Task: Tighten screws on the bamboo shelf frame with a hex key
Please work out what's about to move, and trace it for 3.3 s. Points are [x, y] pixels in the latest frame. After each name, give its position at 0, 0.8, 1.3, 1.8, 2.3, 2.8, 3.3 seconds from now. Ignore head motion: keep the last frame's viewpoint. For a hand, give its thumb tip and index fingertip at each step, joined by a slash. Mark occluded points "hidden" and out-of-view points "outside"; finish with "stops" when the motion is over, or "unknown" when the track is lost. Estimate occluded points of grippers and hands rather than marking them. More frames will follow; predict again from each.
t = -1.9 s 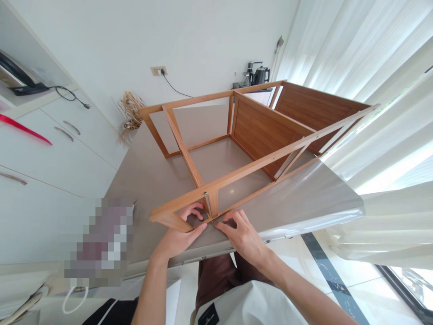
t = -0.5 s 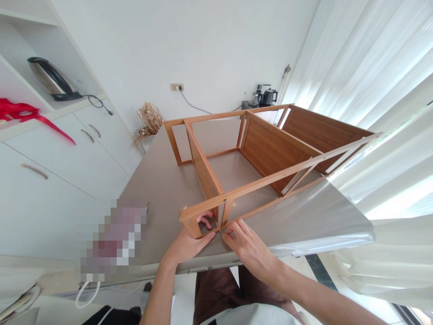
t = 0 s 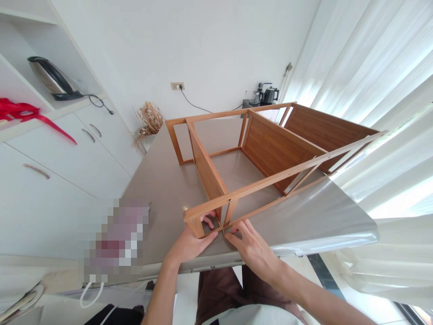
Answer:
bamboo shelf frame: [273, 153] [274, 153] [274, 152] [274, 152] [274, 154] [276, 154] [293, 155]
left hand: [215, 231]/[214, 218] [216, 231]/[215, 218] [216, 231]/[215, 217] [217, 232]/[215, 218] [215, 232]/[214, 217] [217, 233]/[215, 217] [191, 229]/[175, 191]
right hand: [235, 239]/[226, 240] [236, 241]/[229, 244] [236, 238]/[224, 234] [231, 238]/[225, 236] [231, 238]/[227, 239] [231, 237]/[225, 239] [231, 236]/[225, 231]

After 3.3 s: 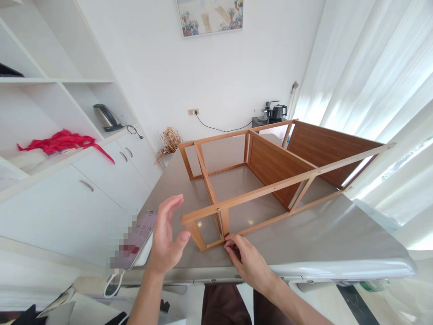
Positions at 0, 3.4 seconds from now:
bamboo shelf frame: [274, 172] [251, 162]
left hand: [188, 231]/[179, 201] [206, 202]/[217, 195]

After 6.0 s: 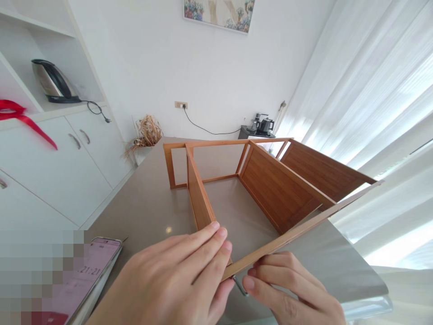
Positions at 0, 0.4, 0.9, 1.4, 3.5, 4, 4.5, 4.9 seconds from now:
bamboo shelf frame: [275, 191] [276, 191] [278, 193] [279, 191] [279, 193] [285, 194] [286, 191] [292, 196]

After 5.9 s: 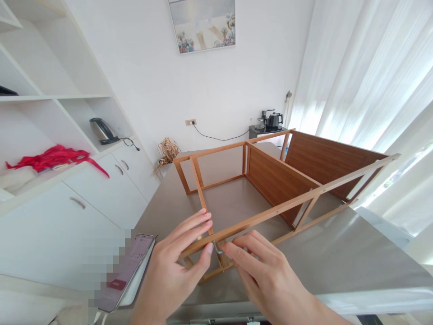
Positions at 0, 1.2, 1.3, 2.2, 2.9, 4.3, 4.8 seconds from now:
bamboo shelf frame: [273, 188] [257, 184] [255, 184] [272, 184] [278, 189] [262, 185] [256, 186]
right hand: [241, 254]/[223, 253] [232, 257]/[215, 251] [232, 257]/[214, 249] [210, 267]/[204, 266] [232, 260]/[220, 257] [236, 256]/[221, 254] [241, 258]/[225, 254]

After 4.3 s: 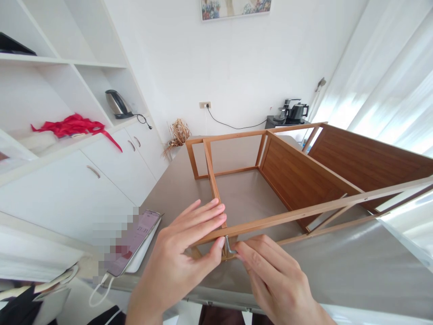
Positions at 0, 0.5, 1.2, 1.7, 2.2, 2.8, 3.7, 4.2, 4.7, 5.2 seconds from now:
metal hex key: [230, 249] [232, 249] [228, 246] [223, 248] [407, 302] outside outside [420, 153] [398, 176] [418, 202]
bamboo shelf frame: [295, 182] [287, 182] [296, 182] [312, 190] [329, 193] [326, 190] [306, 186] [304, 183] [305, 184] [304, 196]
left hand: [216, 237]/[229, 218] [218, 237]/[229, 218] [216, 238]/[230, 219] [218, 239]/[229, 220] [219, 242]/[226, 214] [213, 235]/[225, 218] [197, 197]/[204, 179] [195, 202]/[204, 187] [214, 203]/[207, 191] [186, 194]/[193, 187]
right hand: [250, 256]/[234, 252] [257, 261]/[238, 253] [237, 257]/[229, 266] [220, 267]/[211, 270] [399, 319]/[385, 308] outside/[430, 287] outside [420, 170]/[411, 159] [391, 171]/[368, 168] [399, 191]/[376, 187]

